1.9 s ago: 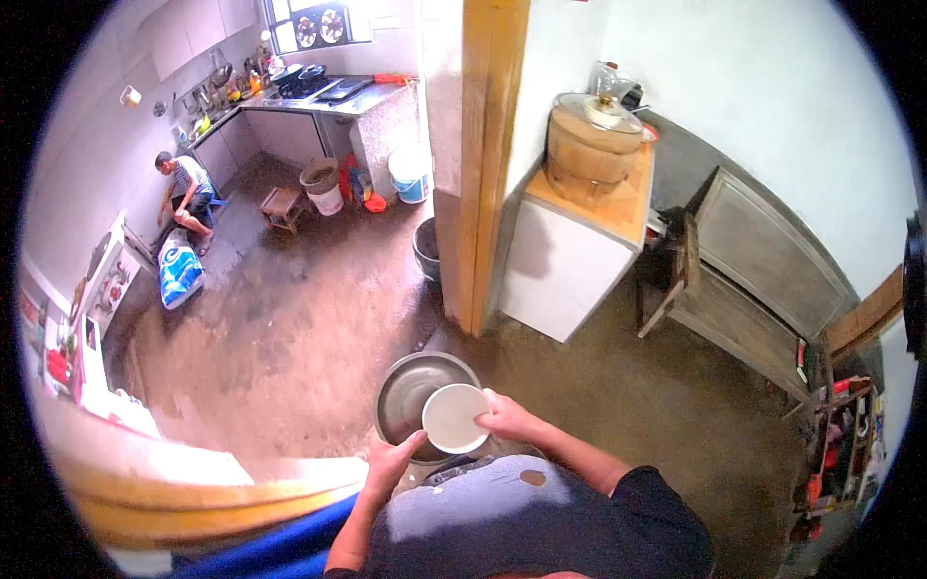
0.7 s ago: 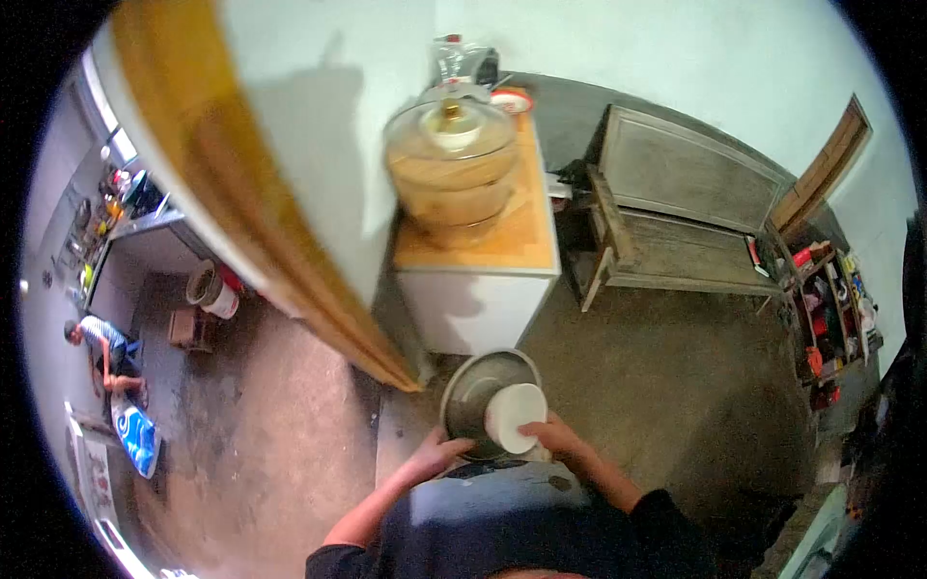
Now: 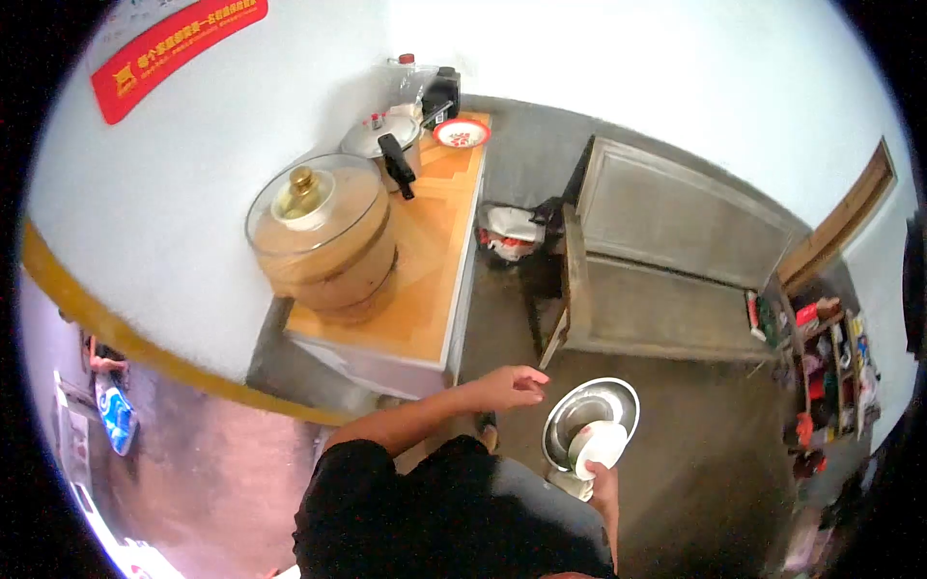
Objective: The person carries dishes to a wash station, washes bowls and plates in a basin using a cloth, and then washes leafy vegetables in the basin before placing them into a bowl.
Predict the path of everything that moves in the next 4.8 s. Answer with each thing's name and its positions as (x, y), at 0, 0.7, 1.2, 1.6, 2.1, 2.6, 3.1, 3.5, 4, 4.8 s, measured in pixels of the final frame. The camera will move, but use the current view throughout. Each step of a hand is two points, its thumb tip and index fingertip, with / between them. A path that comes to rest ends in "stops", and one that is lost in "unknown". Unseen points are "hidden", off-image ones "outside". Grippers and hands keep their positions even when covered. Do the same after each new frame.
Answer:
shallow steel dish: (591, 417) (588, 248) (585, 222) (536, 237) (339, 495) (244, 514) (127, 493) (132, 464) (88, 476) hidden
small white bowl: (598, 449) (604, 294) (607, 256) (564, 256) (397, 465) (292, 481) (161, 475) (157, 450) (101, 469) hidden
white dishcloth: (569, 485) (604, 356) (614, 292) (591, 295) (460, 375) (306, 450) (205, 487) (188, 456) (123, 475) (86, 474)
red-rimmed white floral enamel plate: (461, 133) (461, 133) (473, 144) (490, 296) (347, 541) (259, 544) (186, 542) (153, 560) outside hidden
left hand: (537, 399)/(545, 384) (478, 166)/(476, 165) (473, 159)/(468, 157) (470, 324)/(458, 320) (370, 554)/(360, 551) (276, 558)/(272, 559) (208, 557)/(206, 559) (170, 571)/(172, 573) outside unknown
right hand: (590, 465)/(588, 450) (602, 312)/(598, 317) (610, 271)/(605, 275) (573, 270)/(562, 263) (419, 456)/(410, 448) (320, 472)/(312, 468) (194, 471)/(196, 471) (178, 446)/(184, 451) (115, 467)/(117, 469) (82, 472)/(85, 475)

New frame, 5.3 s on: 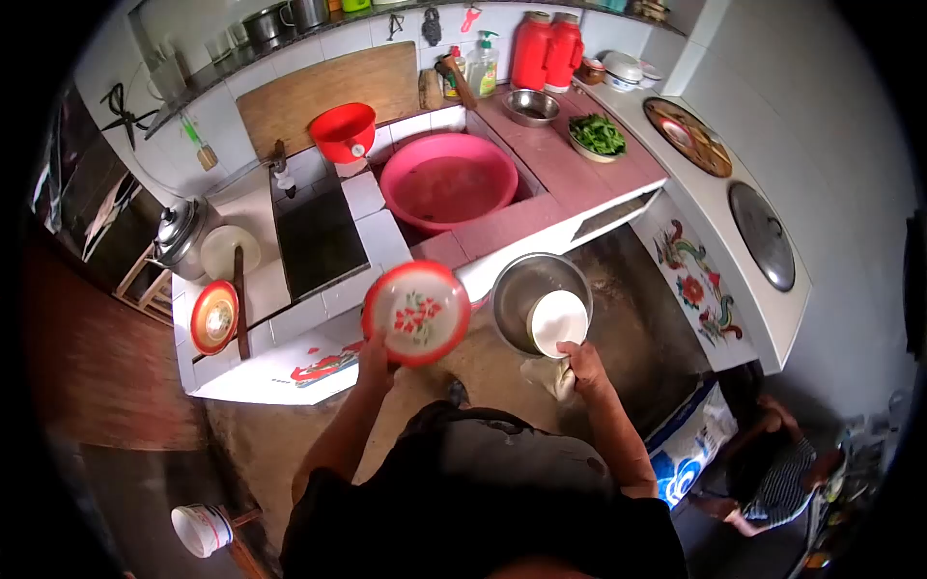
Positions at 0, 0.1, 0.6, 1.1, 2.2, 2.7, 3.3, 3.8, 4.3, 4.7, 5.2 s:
shallow steel dish: (537, 297) (540, 254) (457, 120) (434, 131) (419, 141) stops
small white bowl: (558, 323) (560, 286) (470, 153) (444, 164) (431, 171) stops
white dishcloth: (549, 376) (553, 338) (507, 166) hidden (470, 197) (463, 211) (466, 204) (474, 177) (456, 154) (465, 185) (471, 191)
red-rimmed white floral enamel plate: (416, 313) (421, 269) (420, 203) (432, 205) (458, 208) (457, 207) (461, 209) (467, 210) (467, 209) (455, 193) (523, 109)
left hand: (383, 331)/(393, 327) (392, 281)/(401, 279) (415, 200)/(411, 199) (432, 203)/(421, 197) (455, 195)/(443, 193) (454, 198)/(442, 196) (458, 201)/(448, 201) (463, 210)/(460, 211) (465, 186)/(459, 186) (465, 186)/(458, 184) (511, 109)/(515, 104)
right hand: (561, 345)/(555, 336) (562, 307)/(555, 298) (492, 143)/(488, 135) (459, 164)/(463, 149) (470, 199)/(468, 200) (464, 212)/(457, 209) (469, 202)/(461, 199) (468, 173)/(466, 169) (466, 165)/(459, 160) (460, 181)/(459, 178) (475, 196)/(478, 197)

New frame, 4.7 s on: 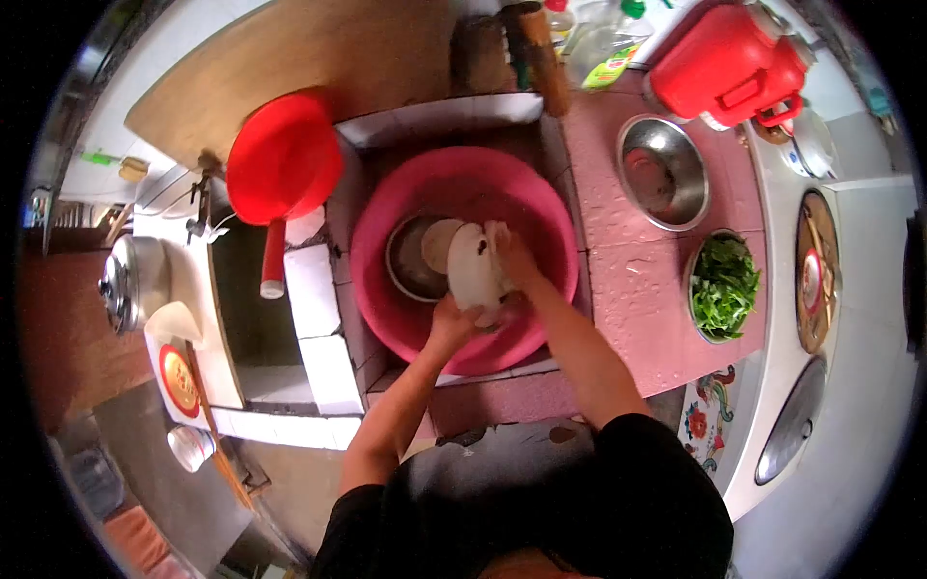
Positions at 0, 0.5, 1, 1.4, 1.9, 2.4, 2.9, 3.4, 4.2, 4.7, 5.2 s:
shallow steel dish: (416, 258) (416, 258) (416, 258) (431, 255) (426, 273) (444, 302) (468, 313) (500, 302) (462, 289) (437, 272) (439, 276)
white dishcloth: (497, 253) (506, 253) (496, 255) (497, 266) (427, 301) (422, 288) (485, 270) (518, 245) (493, 272) (430, 290) (483, 278)
red-rimmed white floral enamel plate: (472, 271) (650, 188) (662, 170) stops
left hand: (479, 307)/(473, 286) (622, 242)/(638, 227) (464, 271)/(450, 259) (426, 281)/(413, 265) (430, 319)/(404, 285) (449, 320)/(438, 296) (469, 329)/(455, 295) (476, 327)/(465, 325) (462, 328)/(462, 308) (408, 286)/(429, 276) (425, 295)/(433, 286)
right hand: (491, 247)/(494, 230) (506, 271)/(514, 262) (493, 262)/(503, 242) (496, 268)/(506, 243) (434, 313)/(428, 299) (433, 295)/(426, 281) (446, 281)/(444, 273) (525, 242)/(516, 237) (477, 241)/(478, 252) (439, 319)/(425, 288) (480, 263)/(489, 244)

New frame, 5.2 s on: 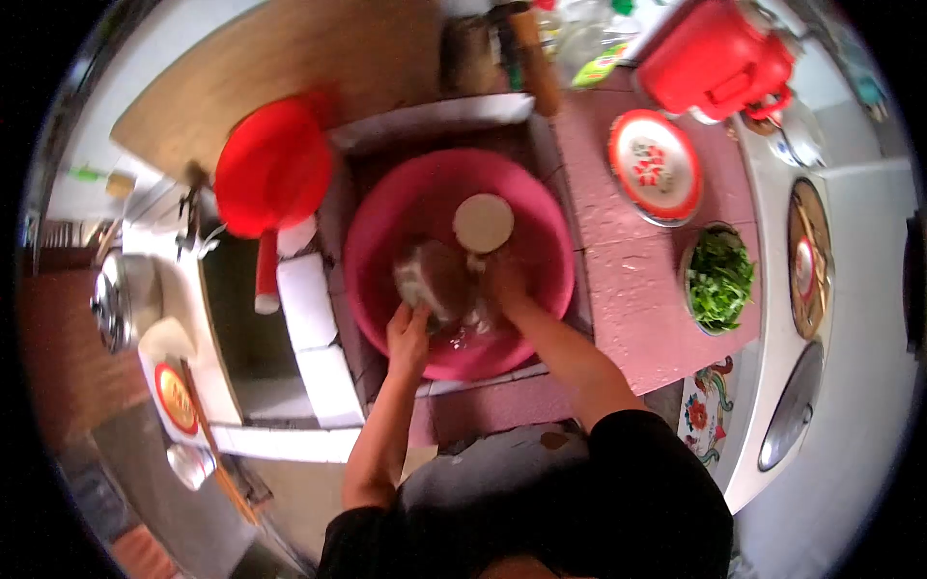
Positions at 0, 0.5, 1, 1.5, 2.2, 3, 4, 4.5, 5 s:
shallow steel dish: (435, 282) (658, 171) (667, 176) stops
small white bowl: (482, 223) (482, 223) (463, 224) (461, 259) (441, 278) (506, 255) (656, 150) stops
white dishcloth: (479, 282) (482, 267) (513, 252) (503, 244) (493, 253) (518, 288) (489, 257) (487, 254) (455, 280)
left hand: (422, 303)/(430, 293) (656, 219)/(663, 210) (459, 240)/(444, 238) (466, 272)/(458, 256) (427, 279)/(425, 273) (508, 266)/(516, 252) (441, 297)/(441, 291) (445, 323)/(442, 317) (462, 278)/(466, 272)
right hand: (476, 267)/(483, 247) (480, 279)/(480, 271) (526, 247)/(530, 237) (464, 260)/(457, 252) (497, 235)/(494, 227) (505, 248)/(503, 235) (496, 251)/(502, 230) (500, 283)/(494, 266) (435, 311)/(438, 281)

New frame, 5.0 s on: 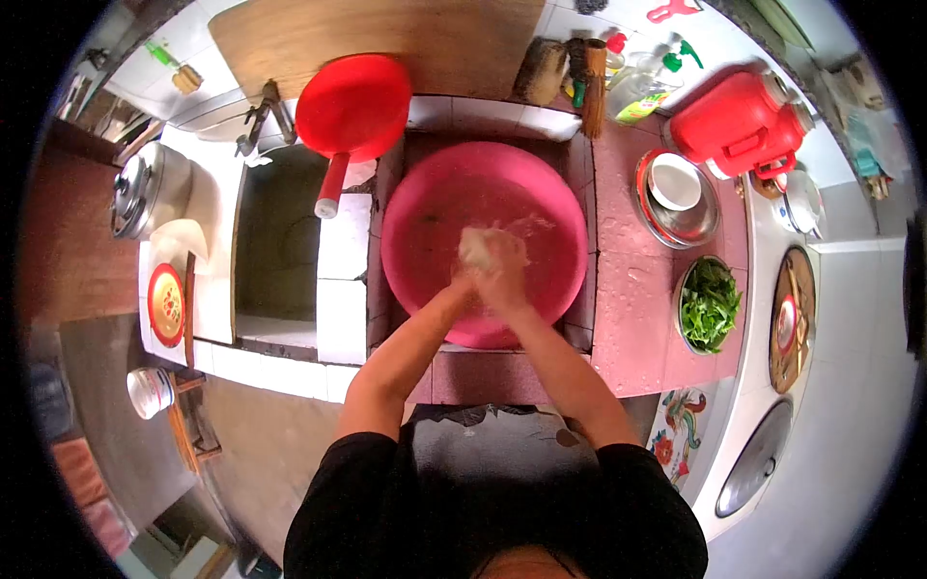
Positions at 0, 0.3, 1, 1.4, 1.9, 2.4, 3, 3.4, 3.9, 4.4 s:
white dishcloth: (485, 249) (508, 256) (473, 271) (487, 277) (531, 261) (509, 272) (547, 261) (521, 233) (508, 252) (631, 319)
left hand: (487, 255)/(490, 251) (485, 291)/(471, 283) (460, 289)/(461, 269) (505, 292)/(494, 264) (537, 275)/(525, 248) (471, 248)/(511, 242) (592, 261)/(595, 249) (590, 302)/(607, 279) (578, 307)/(591, 295) (421, 307)/(413, 303)
right hand: (469, 264)/(479, 238) (531, 231)/(532, 223) (501, 269)/(494, 255) (504, 278)/(492, 269) (564, 252)/(539, 255) (523, 292)/(522, 263) (553, 200)/(524, 195) (511, 217)/(497, 231) (510, 263)/(506, 257) (627, 278)/(626, 262)

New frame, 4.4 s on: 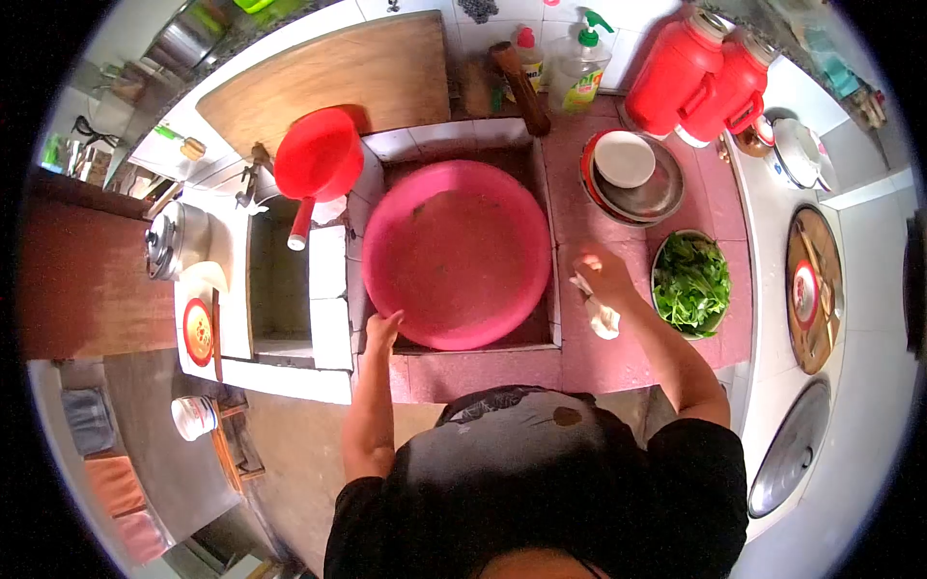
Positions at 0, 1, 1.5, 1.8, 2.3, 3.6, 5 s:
shallow steel dish: (645, 188) (645, 181) (635, 188) (576, 196) (472, 249) stops
small white bowl: (624, 159) (624, 156) (613, 171) (552, 186) (450, 254) (398, 268) (398, 268)
red-rimmed white floral enamel plate: (587, 165) (588, 164) (580, 189) (530, 225) (450, 287) (411, 282) (411, 282)
steel bowl: (626, 221) (592, 170) (577, 149) (505, 180) (426, 264) (402, 273) (402, 273)
large pink plastic basin: (456, 255) (419, 234) (433, 238) (446, 251) stops
red plastic water scoop: (319, 156) (319, 156) (319, 156) (319, 156) (321, 155) (301, 247) (292, 232)
left hand: (402, 317)/(397, 315) (400, 284)/(400, 285) (376, 296)/(364, 265) (387, 309)/(376, 293) (282, 221)/(303, 225) (311, 272)/(311, 277) (292, 280)/(287, 284)
right hand: (578, 267)/(580, 250) (636, 196)/(622, 202) (633, 217)/(626, 217) (590, 225)/(585, 225) (485, 275)/(486, 272) (327, 219)/(330, 200) (294, 223)/(296, 200)

